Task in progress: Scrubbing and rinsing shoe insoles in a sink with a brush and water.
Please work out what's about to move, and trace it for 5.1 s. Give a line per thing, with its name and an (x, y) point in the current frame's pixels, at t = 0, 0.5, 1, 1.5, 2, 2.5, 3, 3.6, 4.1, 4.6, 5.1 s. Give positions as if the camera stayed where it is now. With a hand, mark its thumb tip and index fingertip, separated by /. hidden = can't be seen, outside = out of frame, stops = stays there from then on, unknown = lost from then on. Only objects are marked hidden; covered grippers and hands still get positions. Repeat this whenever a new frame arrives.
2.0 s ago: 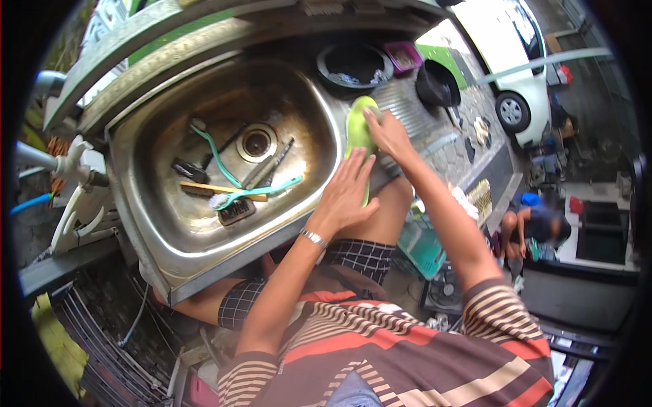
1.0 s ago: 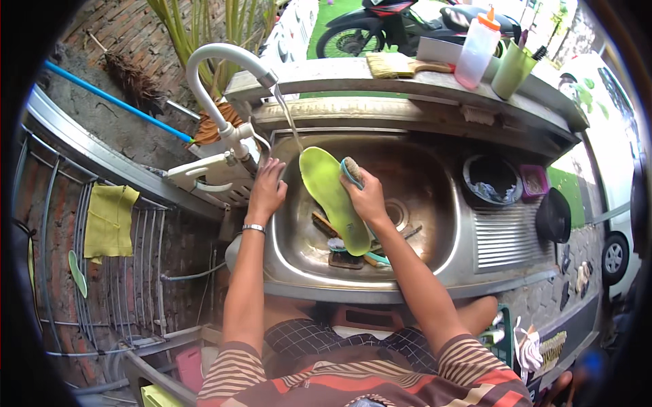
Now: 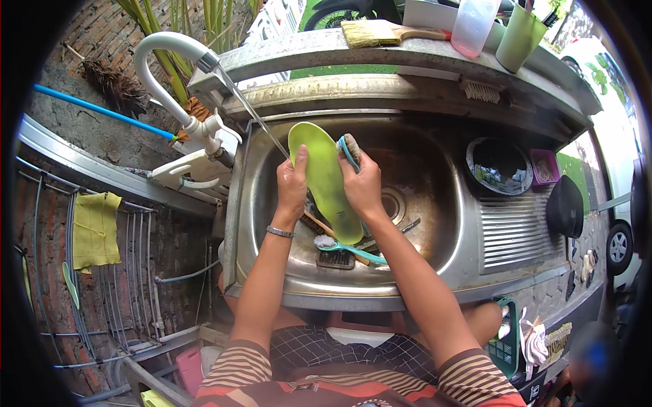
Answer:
lime green shoe insole: (325, 181) (318, 194) (299, 195) (294, 198) (326, 211) (324, 191) (304, 190) (328, 177) (317, 197) (336, 173) (321, 196)
teal and blue scrub brush: (350, 154) (332, 161) (333, 162) (312, 185) (290, 134) (358, 180) (343, 192) (364, 175) (353, 182) (373, 167) (350, 184)
left hand: (307, 151)/(316, 156) (287, 146)/(293, 147) (272, 144)/(280, 146) (273, 149)/(271, 147) (309, 160)/(317, 145) (313, 153)/(315, 142) (279, 148)/(288, 150) (302, 156)/(292, 132) (292, 151)/(289, 138) (247, 151)/(239, 128) (250, 151)/(268, 125)
right hand: (340, 153)/(339, 150) (323, 166)/(324, 161) (318, 167)/(315, 168) (305, 187)/(300, 183) (259, 134)/(257, 121) (338, 167)/(351, 176) (327, 186)/(327, 176) (342, 167)/(337, 183) (327, 185)/(331, 189) (354, 162)/(358, 173) (337, 186)/(338, 183)

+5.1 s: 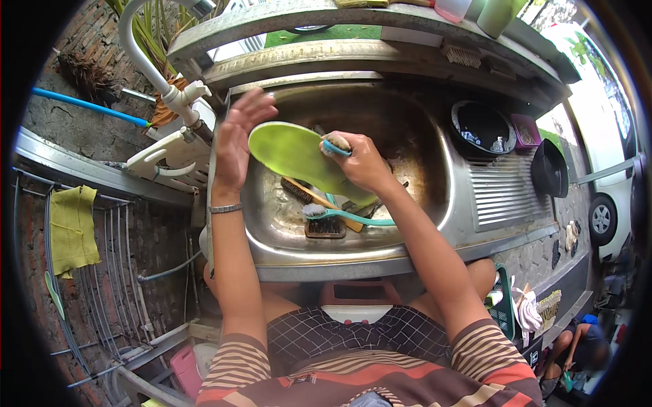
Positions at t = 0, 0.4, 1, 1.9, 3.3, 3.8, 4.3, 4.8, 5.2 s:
lime green shoe insole: (308, 161) (329, 190) (469, 221) (470, 207) (470, 218) (472, 214) (474, 218) (469, 208) (471, 210)
teal and blue scrub brush: (337, 147) (357, 122) (506, 145) (481, 198) (485, 175) (512, 145) (478, 182) (476, 197) (502, 175)
left hand: (234, 114)/(251, 90) (308, 183)/(323, 165) (443, 235)/(451, 209) (472, 245)/(471, 207) (481, 246)/(477, 211) (477, 246)/(475, 214) stops
right hand: (324, 149)/(325, 146) (366, 124)/(352, 110) (485, 127)/(493, 123) (477, 188)/(488, 190) (474, 171)/(481, 181) (497, 132)/(510, 132) (466, 180)/(480, 186) (473, 186)/(485, 193) (489, 163)/(503, 174)

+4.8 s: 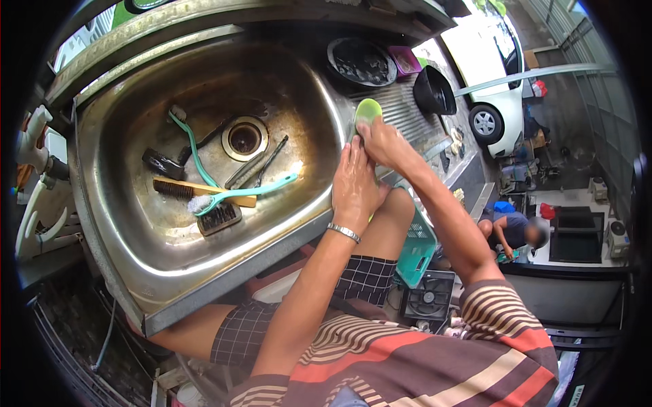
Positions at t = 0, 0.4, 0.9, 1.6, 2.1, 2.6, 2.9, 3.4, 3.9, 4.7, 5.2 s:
lime green shoe insole: (364, 142) (367, 144) (363, 149) (360, 146) (359, 147) (357, 148) (363, 146) (356, 149) (359, 148) (363, 159) (377, 150)
teal and blue scrub brush: (367, 129) (390, 103) (377, 57) (367, 129) (407, 98) (377, 73) (372, 117) (366, 128) (348, 74) hidden hidden
left hand: (386, 180)/(370, 142) (383, 178)/(370, 147) (383, 179)/(374, 145) (380, 178)/(369, 148) (378, 178)/(367, 145) (377, 178)/(370, 142) (382, 178)/(372, 146) (379, 180)/(366, 146) (383, 180)/(376, 145) (372, 182)/(375, 151) (390, 179)/(387, 144)
right hand: (362, 119)/(374, 123) (376, 94)/(391, 101) (373, 59)/(383, 62) (358, 128)/(360, 127) (388, 77)/(404, 75) (371, 74)/(383, 74) (361, 122)/(370, 119) (355, 125)/(365, 125) (342, 82)/(351, 84) (361, 93)/(357, 86) (372, 43)/(379, 40)

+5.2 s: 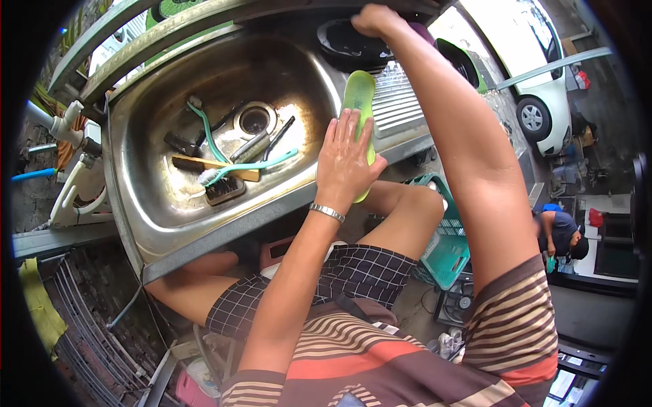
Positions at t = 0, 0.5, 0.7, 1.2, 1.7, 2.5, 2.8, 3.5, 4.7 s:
lime green shoe insole: (359, 124) (338, 123) (335, 124) (339, 126) (334, 131) (347, 126) (339, 126) stops
teal and blue scrub brush: hidden (359, 106) (346, 87) (357, 99) (354, 98) (364, 90) (358, 109) (352, 114) (355, 102)
left hand: (378, 154)/(369, 117) (362, 155)/(348, 119) (363, 156)/(349, 123) (365, 158)/(352, 124) (360, 156)/(345, 125) (379, 157)/(366, 126) (365, 155)/(351, 125) (363, 155)/(348, 123) (365, 158)/(351, 128)
right hand: (347, 23)/(359, 20) (350, 102)/(369, 103) (338, 87)/(358, 88) (344, 99)/(360, 99) (342, 109)/(358, 107) (360, 95)/(376, 100) (349, 106)/(362, 115) (344, 116)/(353, 113) (344, 101)/(360, 108)

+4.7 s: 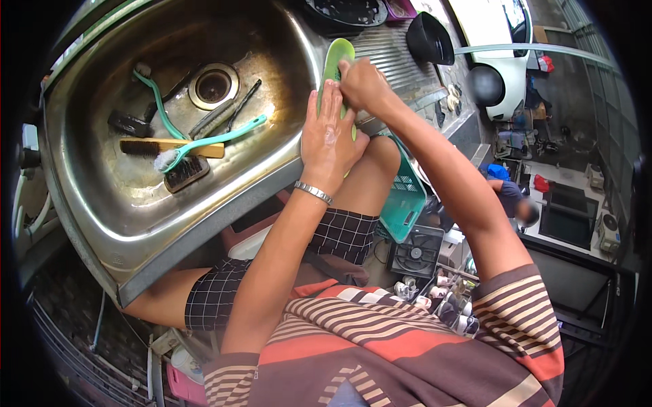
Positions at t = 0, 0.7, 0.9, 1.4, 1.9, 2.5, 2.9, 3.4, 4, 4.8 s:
lime green shoe insole: (335, 94) (340, 95) (332, 99) (354, 95) (333, 97) (336, 94) (334, 96) (342, 91) stops
teal and blue scrub brush: (348, 68) (353, 56) (370, 86) (377, 14) (348, 62) (354, 61) (352, 61) (360, 65) (354, 59) (361, 1)
left hand: (359, 131)/(347, 98) (363, 131)/(356, 97) (352, 130)/(344, 97) (368, 142)/(361, 108) (360, 151)/(351, 107) (362, 152)/(352, 112) (360, 155)/(349, 113) (366, 155)/(359, 115) (367, 152)/(357, 109) (362, 149)/(354, 105)
right hand: (338, 66)/(351, 74) (348, 55)/(354, 63) (340, 47)/(352, 61) (368, 12)/(379, 11) (342, 62)/(356, 68) (341, 64)/(355, 71) (336, 69)/(353, 73) (350, 68)/(362, 77) (340, 68)/(357, 70) outside/(368, 8)

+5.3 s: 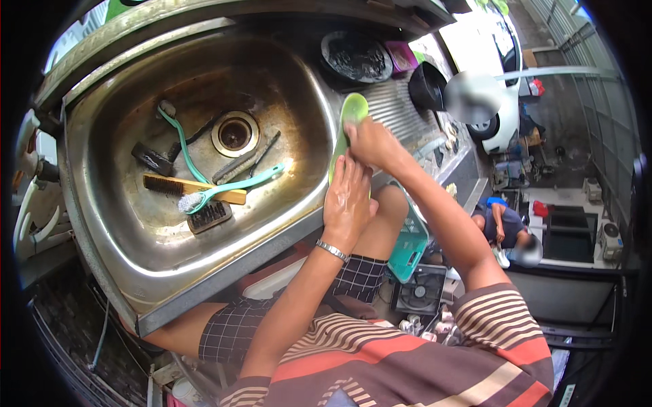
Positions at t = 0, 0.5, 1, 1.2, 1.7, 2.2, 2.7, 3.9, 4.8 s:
teal and blue scrub brush: (354, 128) (346, 140) (353, 121) (350, 122) (354, 117) (364, 103) (380, 130) (361, 134) (383, 142)
right hand: (346, 125)/(361, 129) (338, 137)/(349, 145) (341, 126)/(352, 122) (340, 134)/(346, 129) (343, 119)/(359, 126) (351, 104)/(362, 103) (354, 102)/(370, 106) (358, 131)/(363, 123) (342, 120)/(357, 117)

